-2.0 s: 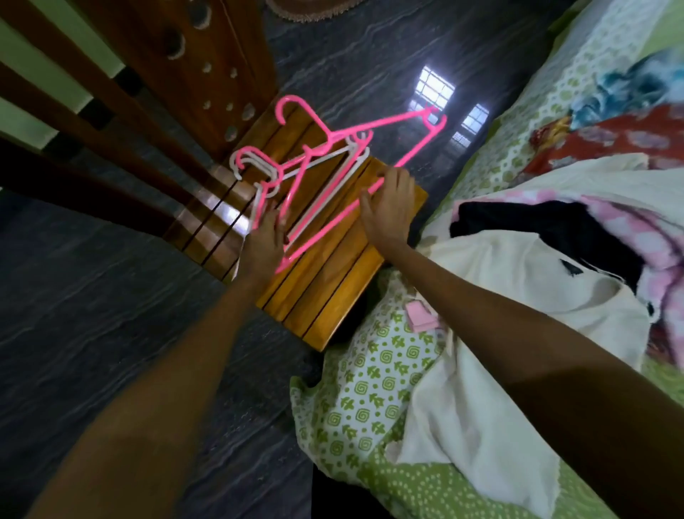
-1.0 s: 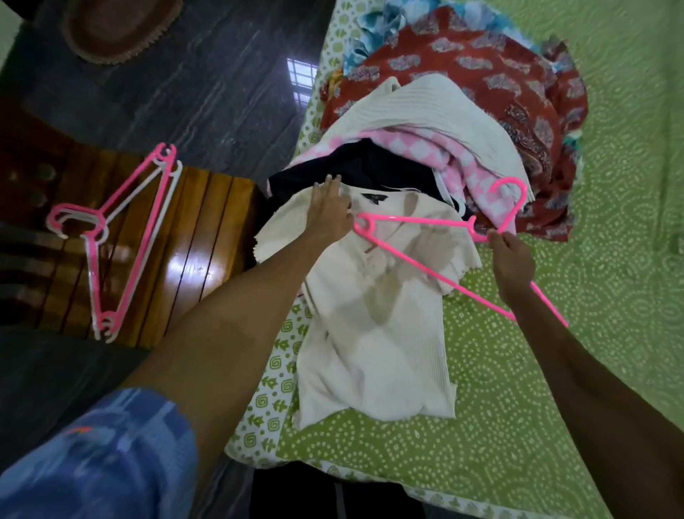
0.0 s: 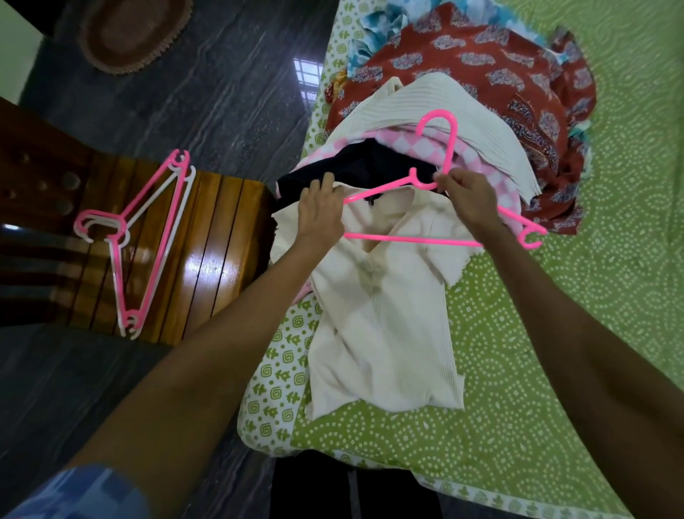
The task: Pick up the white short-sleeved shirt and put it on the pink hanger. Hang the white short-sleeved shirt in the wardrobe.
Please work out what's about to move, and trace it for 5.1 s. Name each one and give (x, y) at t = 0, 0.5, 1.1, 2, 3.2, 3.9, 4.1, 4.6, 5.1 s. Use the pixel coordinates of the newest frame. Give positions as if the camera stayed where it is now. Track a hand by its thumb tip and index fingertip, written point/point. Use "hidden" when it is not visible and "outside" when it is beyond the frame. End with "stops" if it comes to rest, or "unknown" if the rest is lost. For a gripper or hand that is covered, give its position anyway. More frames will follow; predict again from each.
pink plastic hanger: (427, 205) (365, 218) (381, 223) (382, 216) (384, 181) (656, 178) hidden hidden hidden
white short-sleeved shirt: (379, 297) (379, 297) (383, 298) (385, 297) (384, 291) (477, 405) outside outside outside
left hand: (333, 212)/(339, 193) (351, 197)/(326, 174) (374, 202)/(361, 201) (389, 195)/(362, 201) (334, 192)/(327, 176) (346, 172)/(333, 140) (473, 169)/(444, 95) unknown
right hand: (438, 173)/(440, 194) (373, 210)/(372, 198) (417, 204)/(423, 218) (415, 197)/(415, 198) (398, 168)/(409, 172) outside unknown

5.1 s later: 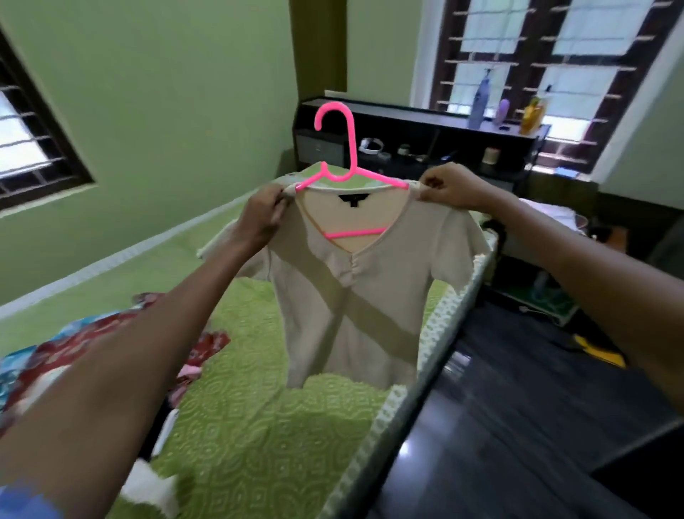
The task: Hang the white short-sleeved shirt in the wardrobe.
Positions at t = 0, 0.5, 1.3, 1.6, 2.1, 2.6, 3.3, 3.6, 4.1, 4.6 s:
pink plastic hanger: (351, 187) (525, 155) outside outside outside outside hidden hidden hidden hidden
white short-sleeved shirt: (351, 287) (498, 244) outside outside outside outside hidden hidden hidden hidden
left hand: (289, 197)/(287, 198) (466, 161)/(465, 157) outside outside outside outside unknown
right hand: (427, 194)/(436, 198) (583, 166)/(591, 169) outside outside outside unknown

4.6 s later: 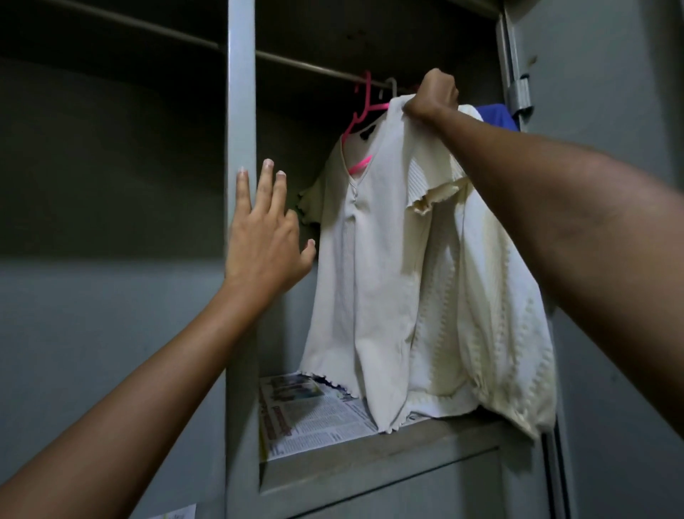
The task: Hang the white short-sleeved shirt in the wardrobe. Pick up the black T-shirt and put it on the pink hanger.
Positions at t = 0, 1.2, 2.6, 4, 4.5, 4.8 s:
white short-sleeved shirt: (369, 262) outside hidden hidden hidden hidden

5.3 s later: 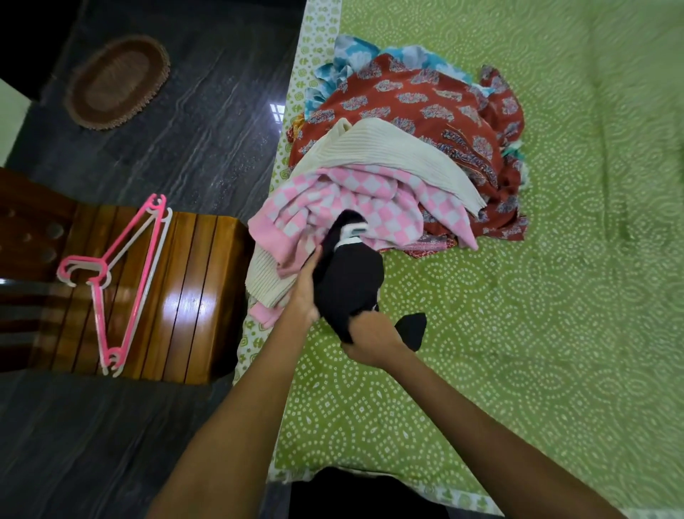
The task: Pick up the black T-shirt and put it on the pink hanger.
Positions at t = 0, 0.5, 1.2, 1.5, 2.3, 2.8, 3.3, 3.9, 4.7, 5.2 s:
black San Francisco T-shirt: (351, 280) (348, 311) (366, 381) (391, 388) (372, 358) (339, 367) (339, 333) (338, 352) stops
pink plastic hanger: (123, 278) (123, 278) (123, 278) (123, 278) (123, 278) (123, 278) (123, 278) (123, 277) (197, 266) (357, 286)
left hand: (329, 251)/(346, 249) (331, 288)/(359, 294) (354, 358)/(343, 339) (373, 412)/(367, 397) (264, 379)/(271, 363) (272, 350)/(271, 337) (198, 310)/(198, 298) (104, 327)/(95, 331) (117, 304)/(125, 302) (281, 271)/(278, 272)
right hand: (346, 336)/(354, 326) (359, 346)/(366, 303) (375, 370)/(399, 384) (383, 393)/(373, 371) (463, 379)/(452, 361) (416, 353)/(428, 341) (304, 289)/(313, 274) (125, 309)/(133, 314) (172, 247)/(192, 242) (367, 263)/(371, 281)

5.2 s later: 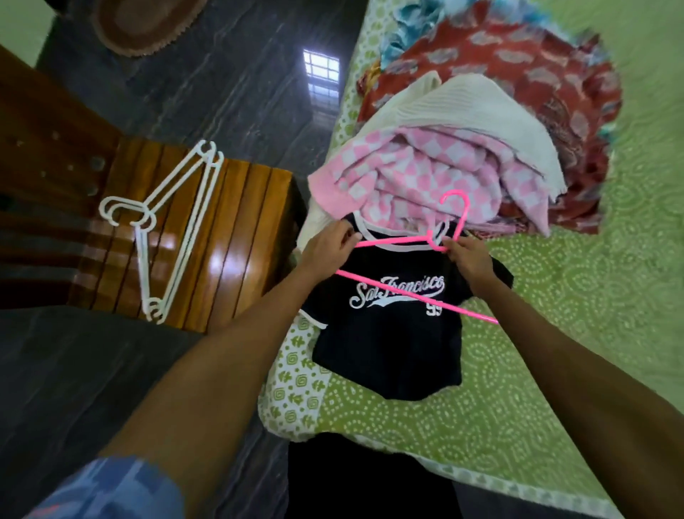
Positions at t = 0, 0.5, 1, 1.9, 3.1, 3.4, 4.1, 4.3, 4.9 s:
black San Francisco T-shirt: (395, 310) (395, 306) (396, 308) (396, 308) (397, 307) (395, 305) (399, 305) (399, 302) (446, 336)
pink plastic hanger: (427, 262) (493, 260) (491, 250) (489, 238) (387, 222) (382, 224) (406, 237) (409, 237) (452, 218)
left hand: (355, 236)/(348, 236) (360, 216)/(348, 215) (356, 233)/(362, 233) (347, 246)/(348, 235) (381, 208)/(371, 233) (375, 210)/(367, 233) (413, 227)/(388, 248) (411, 224)/(387, 248) (476, 229)/(429, 223)
right hand: (444, 239)/(449, 259) (517, 241)/(510, 255) (514, 222)/(507, 233) (500, 212)/(498, 226) (440, 239)/(450, 237) (446, 237)/(440, 234) (453, 243)/(454, 242) (486, 244)/(488, 224) (619, 238)/(583, 220)

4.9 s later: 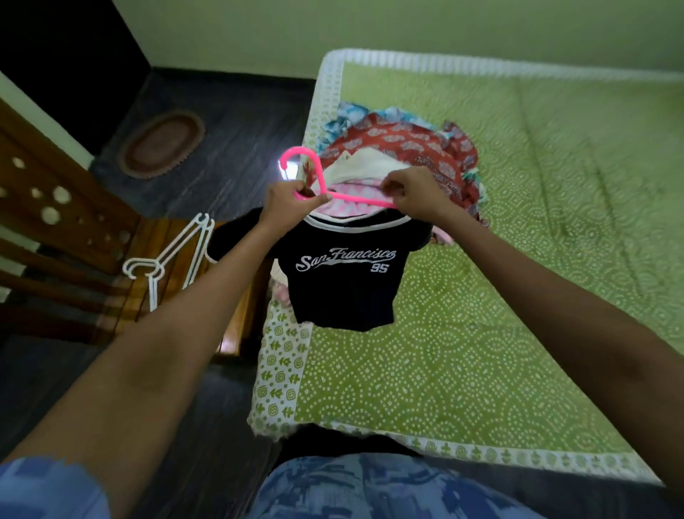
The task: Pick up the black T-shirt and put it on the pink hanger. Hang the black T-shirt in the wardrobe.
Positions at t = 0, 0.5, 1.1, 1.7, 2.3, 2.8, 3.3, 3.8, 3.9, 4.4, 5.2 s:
black San Francisco T-shirt: (342, 268) (353, 261) (482, 333) outside outside outside hidden hidden hidden hidden hidden
pink plastic hanger: (331, 203) (344, 178) (549, 236) outside outside hidden hidden hidden hidden hidden hidden
left hand: (329, 195)/(313, 201) (342, 167)/(321, 173) (478, 213)/(481, 191) outside outside unknown
right hand: (396, 191)/(383, 188) (450, 222)/(459, 219) (652, 305)/(661, 320) outside unknown

